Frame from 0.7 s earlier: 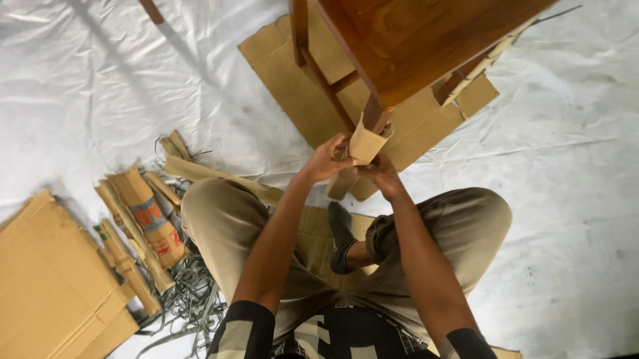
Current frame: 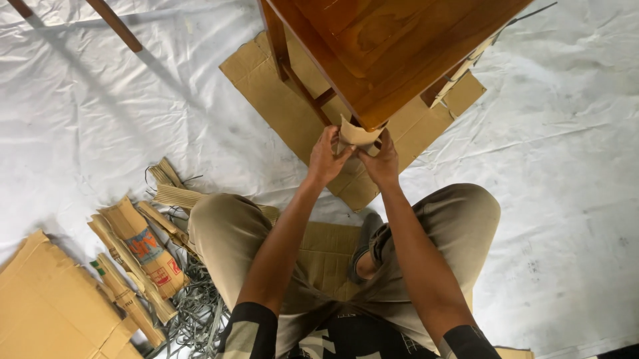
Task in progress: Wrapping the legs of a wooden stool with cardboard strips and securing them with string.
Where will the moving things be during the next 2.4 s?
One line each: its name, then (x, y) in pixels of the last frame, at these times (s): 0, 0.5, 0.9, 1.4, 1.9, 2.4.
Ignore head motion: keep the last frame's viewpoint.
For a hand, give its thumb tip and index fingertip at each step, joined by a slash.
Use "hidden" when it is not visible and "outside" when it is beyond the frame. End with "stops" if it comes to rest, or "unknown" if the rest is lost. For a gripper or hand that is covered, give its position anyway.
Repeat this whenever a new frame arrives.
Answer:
left hand: (354, 146)/(339, 127) (353, 155)/(344, 131) (354, 155)/(349, 123) (353, 156)/(348, 123) (347, 161)/(335, 134) (332, 180)/(323, 164)
right hand: (352, 150)/(380, 125) (355, 148)/(382, 129) (346, 144)/(373, 124) (341, 139)/(369, 127) (339, 142)/(366, 134) (335, 149)/(379, 127)

